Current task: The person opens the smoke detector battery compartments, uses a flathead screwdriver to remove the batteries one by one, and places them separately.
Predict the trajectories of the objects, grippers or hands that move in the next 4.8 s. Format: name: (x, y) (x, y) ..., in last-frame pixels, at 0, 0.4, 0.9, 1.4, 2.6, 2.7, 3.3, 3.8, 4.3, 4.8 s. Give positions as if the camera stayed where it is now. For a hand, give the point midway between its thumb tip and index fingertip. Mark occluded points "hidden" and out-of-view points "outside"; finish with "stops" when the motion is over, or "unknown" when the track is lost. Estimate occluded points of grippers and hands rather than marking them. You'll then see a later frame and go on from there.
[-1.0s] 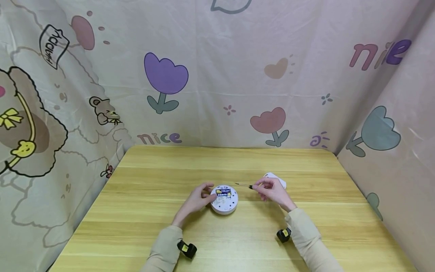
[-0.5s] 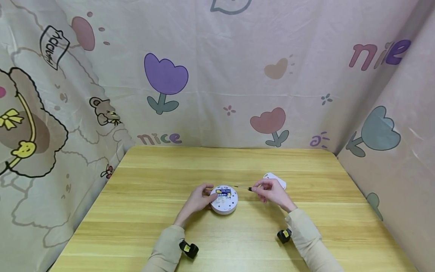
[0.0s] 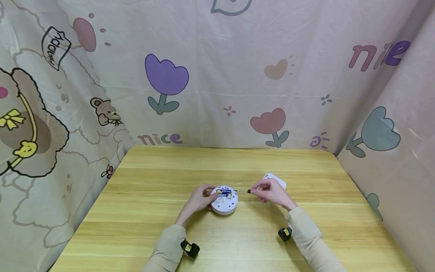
black and orange screwdriver: (251, 191) (251, 191) (249, 190) (247, 188) (241, 188) (241, 188) (244, 187) (247, 189) stops
right hand: (248, 194) (247, 194) (245, 194) (243, 193) (239, 192) (238, 192) (241, 192) (246, 193) stops

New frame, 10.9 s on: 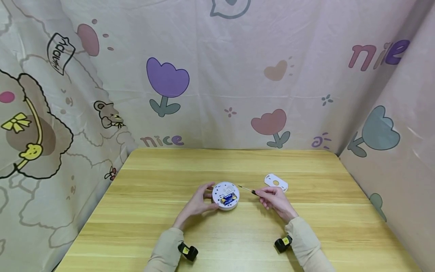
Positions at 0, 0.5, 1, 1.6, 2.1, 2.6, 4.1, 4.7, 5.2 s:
black and orange screwdriver: (256, 193) (256, 193) (257, 192) (257, 193) (258, 195) (256, 195) (248, 195) stops
right hand: (253, 195) (253, 195) (254, 195) (255, 196) (256, 198) (254, 198) (244, 198) stops

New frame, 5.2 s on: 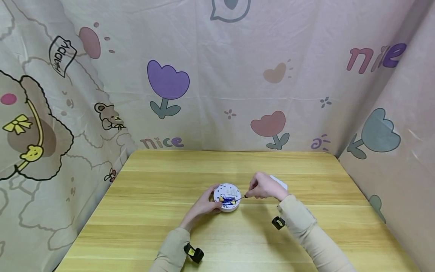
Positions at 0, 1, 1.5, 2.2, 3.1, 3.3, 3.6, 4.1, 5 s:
black and orange screwdriver: (247, 196) (252, 197) (253, 197) (255, 198) (256, 193) (256, 192) (256, 191) (257, 193) (256, 198)
right hand: (245, 199) (249, 201) (250, 200) (252, 201) (252, 195) (253, 195) (253, 194) (255, 196) (253, 201)

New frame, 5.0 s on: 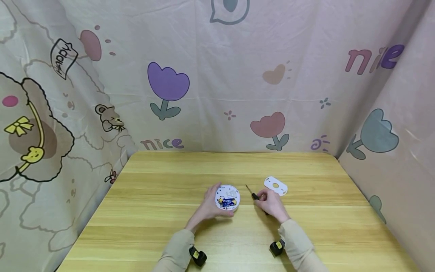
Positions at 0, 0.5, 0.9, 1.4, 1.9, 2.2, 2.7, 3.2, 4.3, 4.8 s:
blue and yellow battery: (230, 203) (229, 203) (230, 203) (230, 202) (229, 202) (230, 203) (231, 202) (231, 201) (233, 202) (237, 198)
right hand: (253, 202) (252, 204) (252, 204) (247, 197) (235, 204) (231, 205) (231, 206) (231, 206) (233, 203) (239, 200)

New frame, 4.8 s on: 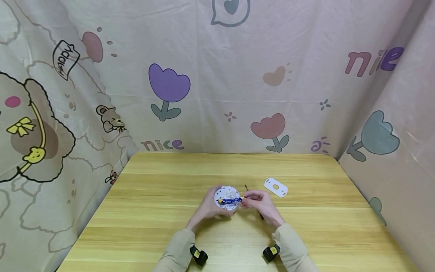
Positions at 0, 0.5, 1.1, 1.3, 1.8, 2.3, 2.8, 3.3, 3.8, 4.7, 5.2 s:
blue and yellow battery: (237, 199) (244, 195) (252, 192) (256, 191) (260, 191) stops
right hand: (239, 202) (245, 198) (255, 196) (258, 196) (260, 197) (260, 199) (259, 201) (259, 202) (259, 202) (259, 201) (259, 198)

